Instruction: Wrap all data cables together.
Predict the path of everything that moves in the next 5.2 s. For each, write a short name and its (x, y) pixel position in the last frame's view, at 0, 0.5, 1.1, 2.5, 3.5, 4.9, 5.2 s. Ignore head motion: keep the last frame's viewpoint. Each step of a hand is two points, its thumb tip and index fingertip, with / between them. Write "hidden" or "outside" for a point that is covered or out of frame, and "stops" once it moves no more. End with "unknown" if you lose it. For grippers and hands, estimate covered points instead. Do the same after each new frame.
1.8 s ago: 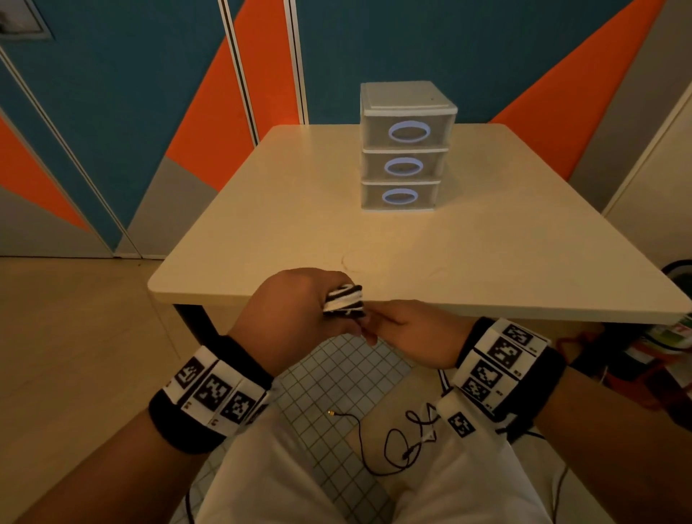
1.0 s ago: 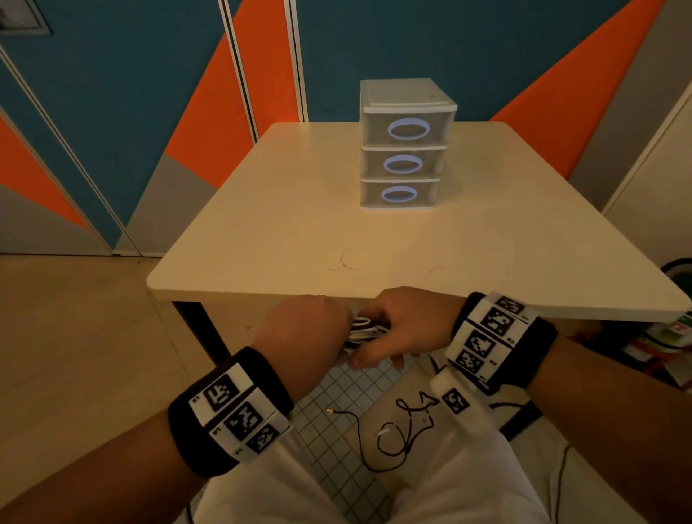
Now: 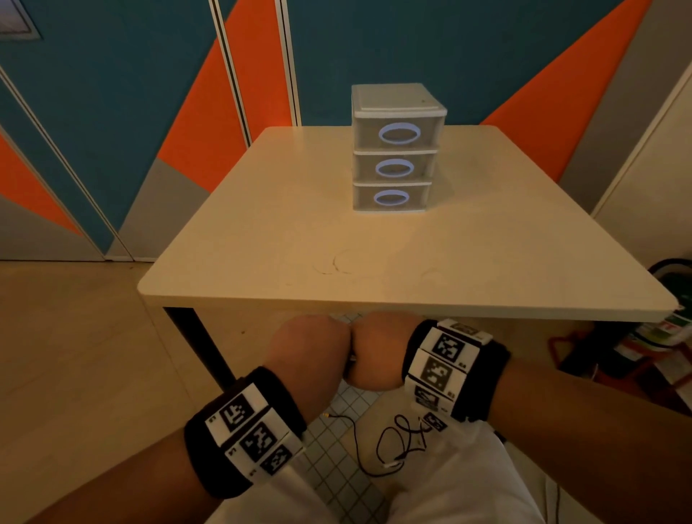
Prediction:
bundle of black and white data cables: (351, 358) (378, 272) (334, 280) (317, 264) (377, 340) (368, 350) (365, 350)
left hand: (332, 348)/(329, 361) (367, 326)/(350, 252) (370, 277)/(386, 286) (354, 252)/(360, 256) (368, 334)/(373, 322) (353, 343)/(349, 351) (355, 343)/(348, 353)
right hand: (347, 365)/(370, 372) (373, 305)/(387, 312) (318, 327)/(315, 334) (328, 341)/(325, 325) (379, 369)/(355, 361) (356, 385)/(353, 371) (357, 360)/(372, 360)

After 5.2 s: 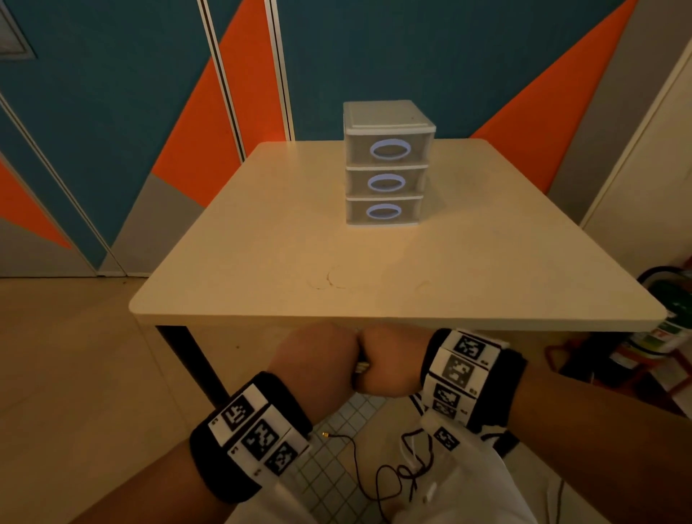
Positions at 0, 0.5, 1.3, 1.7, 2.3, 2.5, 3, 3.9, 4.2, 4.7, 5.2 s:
bundle of black and white data cables: (360, 365) (362, 357) (358, 290) (334, 291) (290, 267) (285, 273) (337, 334) (350, 362) (350, 365) (355, 373) (360, 370)
left hand: (349, 359)/(343, 370) (348, 357)/(381, 265) (377, 307)/(376, 288) (377, 293)/(382, 288) (325, 252)/(331, 270) (327, 261)/(321, 289) (347, 344)/(329, 342) (339, 363)/(329, 375) (346, 372)/(329, 372) (353, 387)/(337, 377) (352, 385)/(340, 375)
right hand: (352, 376)/(367, 375) (345, 362)/(350, 362) (345, 309)/(333, 305) (331, 328)/(312, 297) (343, 334)/(360, 356) (347, 329)/(370, 355) (353, 329)/(357, 349) (352, 391)/(359, 400) (350, 377)/(364, 382) (354, 381)/(370, 388) (350, 399)/(358, 390)

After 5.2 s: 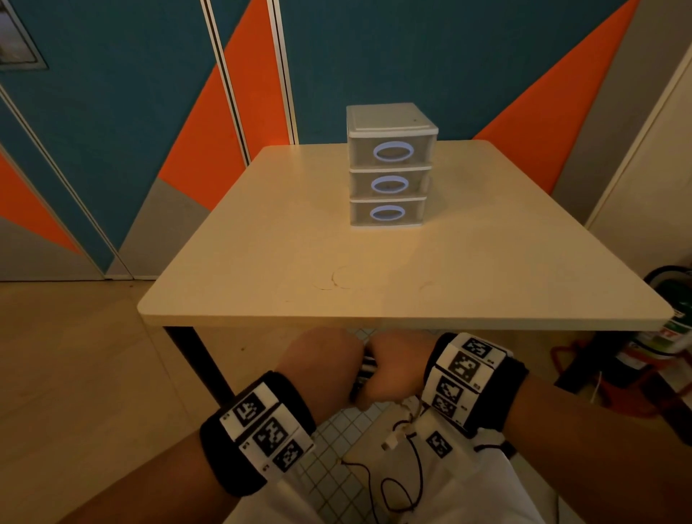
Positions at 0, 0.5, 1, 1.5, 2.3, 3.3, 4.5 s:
bundle of black and white data cables: (365, 371) (361, 334) (362, 278) (323, 270) (344, 309) (373, 343) (365, 319)
left hand: (357, 385)/(345, 375) (371, 354)/(377, 289) (396, 298)/(403, 261) (362, 253)/(362, 268) (362, 327)/(353, 340) (371, 352)/(361, 338) (380, 351)/(365, 224)
right hand: (355, 399)/(363, 390) (365, 352)/(368, 352) (348, 328)/(334, 315) (329, 337)/(346, 359) (355, 346)/(354, 361) (349, 375)/(349, 370) (370, 335)/(379, 335)

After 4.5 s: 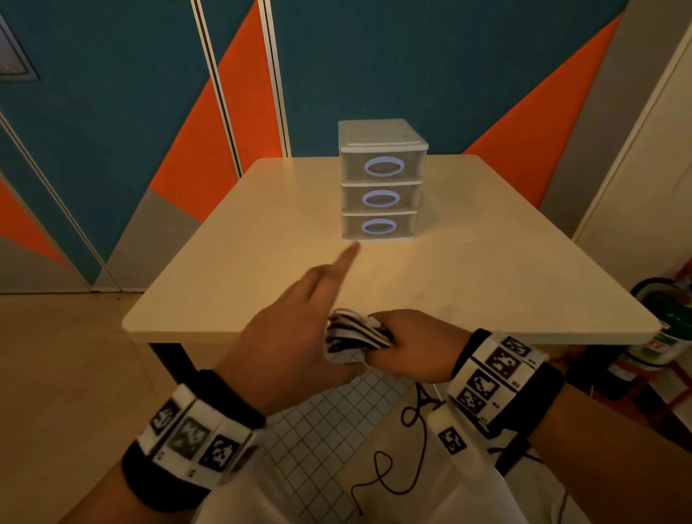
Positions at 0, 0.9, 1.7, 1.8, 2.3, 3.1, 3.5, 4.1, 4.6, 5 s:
bundle of black and white data cables: (356, 336) (353, 307) (309, 296) (308, 298) (341, 349) (349, 352) (368, 376) (356, 396) (365, 336) (353, 318)
left hand: (371, 370)/(356, 241) (397, 326)/(398, 317) (342, 296)/(333, 311) (340, 303)/(329, 319) (340, 357)/(332, 354) (338, 368)/(355, 317) (362, 381)/(358, 372) (348, 403)/(339, 397) (348, 342)/(327, 257) (380, 351)/(381, 306)
right hand: (361, 351)/(371, 352) (338, 359)/(326, 341) (343, 364)/(359, 390) (352, 366)/(365, 385) (366, 346)/(362, 365) (351, 315)/(356, 363) (347, 417)/(347, 406) (352, 413)/(366, 412) (359, 369)/(365, 367) (336, 359)/(330, 343)

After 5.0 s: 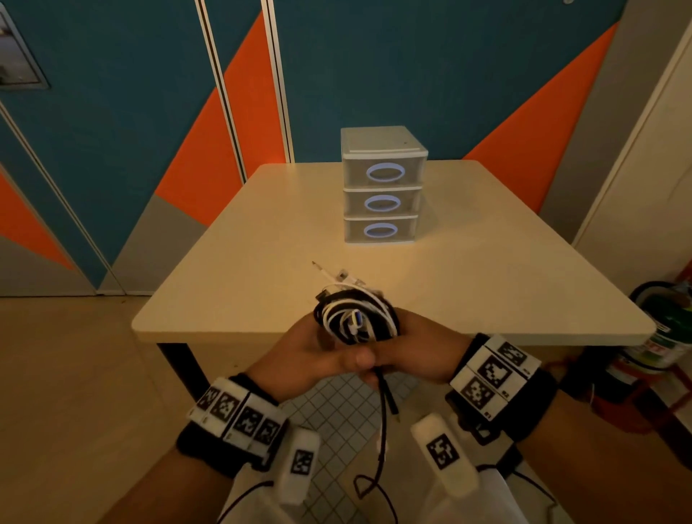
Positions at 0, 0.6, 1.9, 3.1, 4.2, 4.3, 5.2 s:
bundle of black and white data cables: (356, 318) (299, 277) (358, 391) (365, 380) (361, 311) (367, 308) (337, 303)
left hand: (381, 348)/(383, 306) (338, 262)/(334, 280) (357, 377)/(357, 362) (361, 387)/(364, 364) (351, 341)/(351, 313) (314, 322)/(298, 295) (376, 302)/(372, 286)
right hand: (339, 357)/(334, 341) (336, 349)/(337, 382) (344, 370)/(338, 383) (356, 412)/(362, 403) (365, 348)/(373, 357) (370, 348)/(381, 354) (336, 334)/(323, 325)

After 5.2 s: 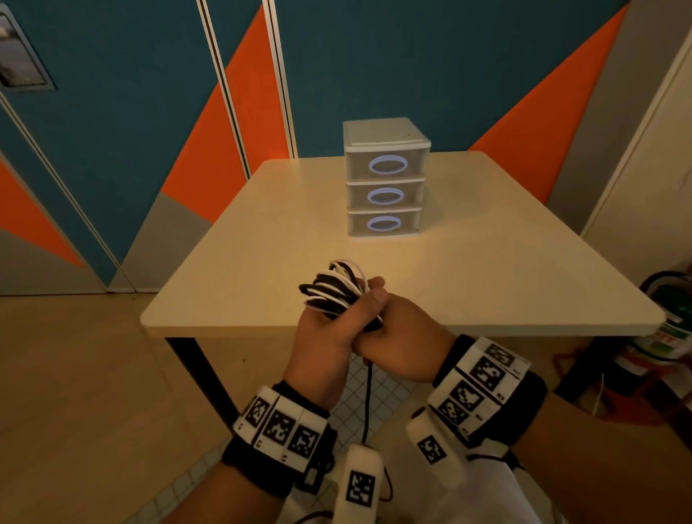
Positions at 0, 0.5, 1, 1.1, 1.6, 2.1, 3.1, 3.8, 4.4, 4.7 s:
bundle of black and white data cables: (339, 295) (336, 295) (278, 266) (279, 264) (317, 277) (358, 337) (378, 358) (374, 364) (372, 350) (382, 301)
left hand: (378, 294)/(375, 279) (368, 297)/(376, 283) (317, 247)/(317, 260) (315, 247)/(312, 255) (350, 289)/(328, 286) (361, 368)/(359, 335) (381, 362)/(372, 323) (379, 370)/(370, 276) (383, 380)/(360, 276) (368, 352)/(365, 313)
right hand: (339, 326)/(327, 317) (347, 340)/(342, 336) (347, 361)/(325, 332) (330, 366)/(313, 356) (396, 328)/(408, 355) (387, 322)/(384, 356) (377, 389)/(379, 379) (373, 386)/(376, 370) (384, 374)/(380, 355) (379, 335)/(373, 316)

